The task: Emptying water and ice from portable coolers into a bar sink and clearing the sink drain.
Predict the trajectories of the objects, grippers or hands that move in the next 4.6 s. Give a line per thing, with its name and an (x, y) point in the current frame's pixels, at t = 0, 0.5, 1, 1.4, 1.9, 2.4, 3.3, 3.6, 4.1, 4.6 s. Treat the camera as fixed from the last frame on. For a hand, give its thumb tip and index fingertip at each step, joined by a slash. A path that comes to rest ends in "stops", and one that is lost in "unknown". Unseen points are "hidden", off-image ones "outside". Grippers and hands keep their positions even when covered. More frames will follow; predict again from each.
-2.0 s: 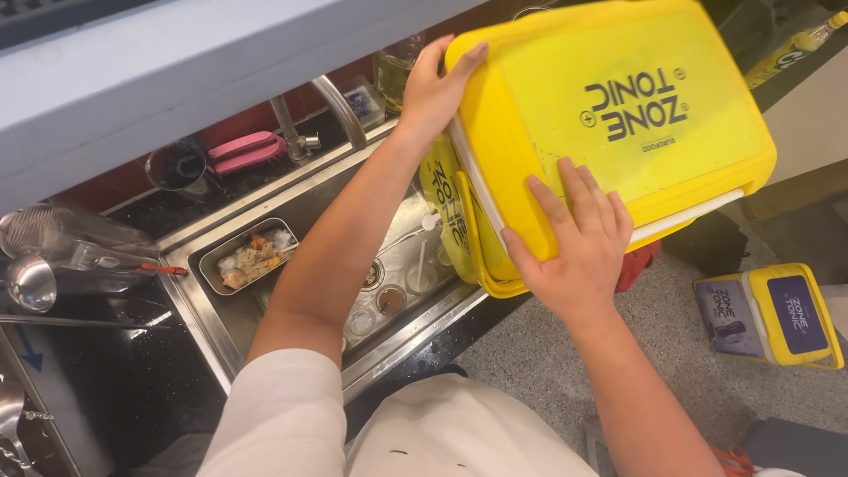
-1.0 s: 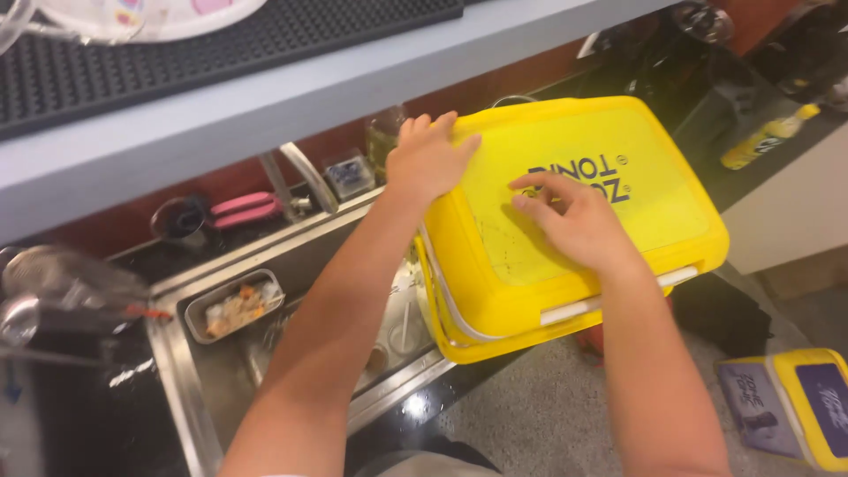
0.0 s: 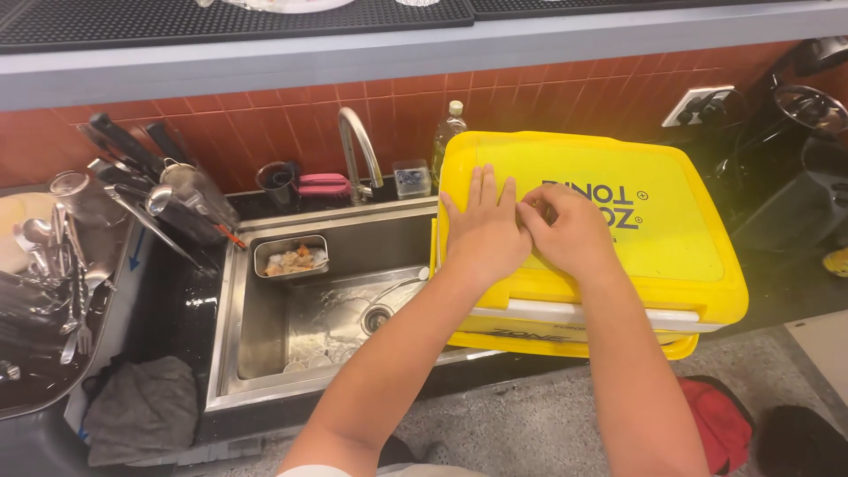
large yellow Zone Tonic cooler: (586, 238) (590, 235) (596, 236) (594, 236) (588, 236) (592, 240) (577, 264) (546, 280) (545, 318) (549, 327)
white cooler drain plug: (435, 285) (435, 285) (435, 285) (435, 285) (435, 285) (435, 285) (435, 285) (435, 285) (443, 313) (439, 316)
left hand: (522, 219)/(505, 180) (524, 213)/(507, 177) (529, 215)/(511, 178) (531, 219)/(511, 177) (527, 220)/(507, 177) (530, 222)/(512, 179) (438, 327)/(425, 289) (394, 333)/(391, 319) (425, 318)/(427, 299) (419, 323)/(419, 308)
right hand: (521, 210)/(527, 207) (523, 208)/(529, 205) (528, 208)/(533, 205) (531, 209)/(533, 204) (527, 211)/(528, 205) (531, 215)/(532, 209) (531, 259)/(542, 248) (565, 282)/(566, 276) (607, 319)/(609, 314) (620, 330)/(618, 331)

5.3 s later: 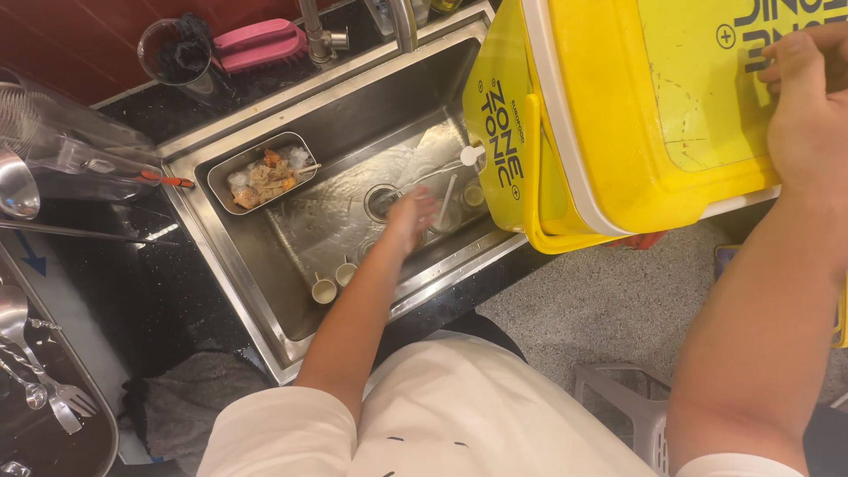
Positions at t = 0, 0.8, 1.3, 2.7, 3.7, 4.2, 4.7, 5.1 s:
left hand: (425, 189)/(431, 192) (387, 169)/(405, 173) (370, 195)/(374, 205) (372, 210)/(378, 217) (376, 215)/(380, 224) (348, 207)/(371, 220) (354, 205)/(373, 220) (366, 207)/(375, 221)
right hand: (795, 72)/(783, 68) (796, 79)/(783, 78) (809, 78)/(787, 78) (790, 52)/(776, 62) (783, 50)/(770, 56) (802, 61)/(782, 62) stops

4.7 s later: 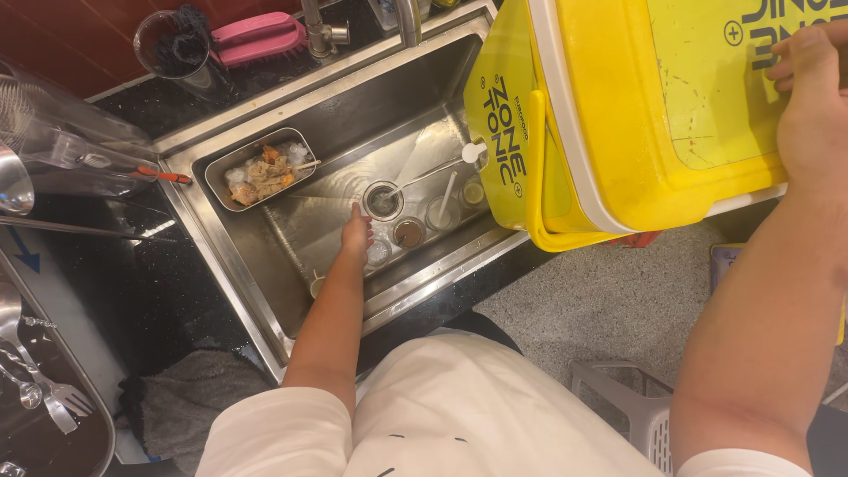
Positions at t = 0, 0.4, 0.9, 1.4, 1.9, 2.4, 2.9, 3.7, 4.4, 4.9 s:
large yellow Zone Tonic cooler: (659, 113) (656, 110) (655, 108) (652, 102) (649, 102) (648, 107) (643, 98) (611, 73) (632, 90) (721, 126)
left hand: (355, 203)/(373, 219) (366, 205)/(375, 219) (369, 209)/(374, 221) (364, 209)/(372, 221) (364, 211)/(373, 224) (374, 209)/(379, 221) (542, 177)/(528, 114) (429, 233)/(415, 204) (419, 242)/(408, 225) (429, 243)/(418, 226)
right hand: (810, 69)/(788, 70) (807, 69)/(787, 68) (806, 64)/(785, 63) (799, 59)/(776, 63) (793, 58)/(774, 58) (794, 57)/(778, 58) (631, 96)/(643, 88) (529, 167)/(554, 125) (551, 165)/(573, 134) (565, 176)/(592, 142)

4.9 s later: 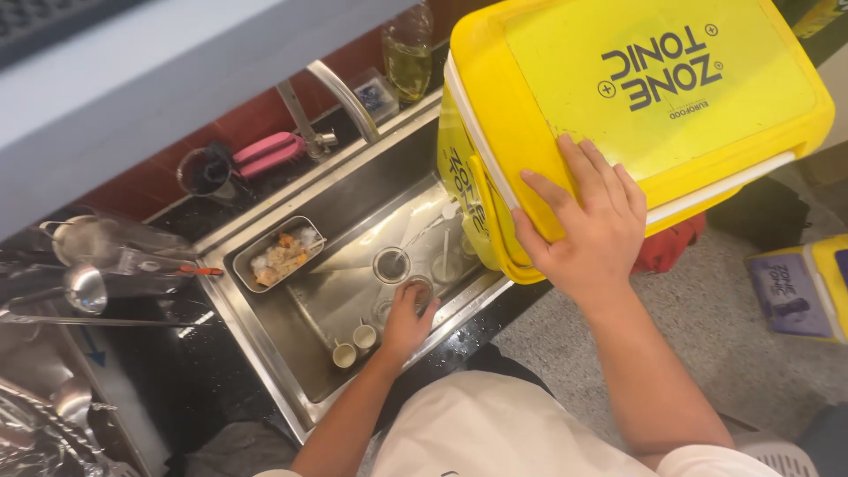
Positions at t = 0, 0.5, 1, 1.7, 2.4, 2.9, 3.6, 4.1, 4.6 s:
large yellow Zone Tonic cooler: (623, 133) (631, 111) (607, 117) (568, 144) (563, 148) (560, 145) (556, 145) (566, 147) (577, 149)

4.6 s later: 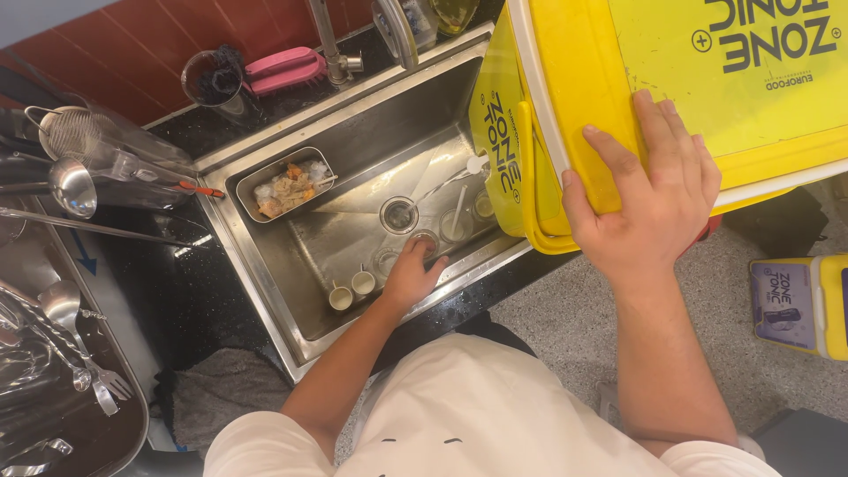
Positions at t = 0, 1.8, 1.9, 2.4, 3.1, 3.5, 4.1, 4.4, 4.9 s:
large yellow Zone Tonic cooler: (660, 113) (674, 122) (674, 122) (671, 119) (660, 115) stops
left hand: (444, 259)/(433, 248) (445, 260)/(435, 248) (445, 260)/(434, 248) (445, 242)/(439, 227) (473, 175)/(475, 163) (472, 175)/(478, 160) (472, 173)/(478, 161) stops

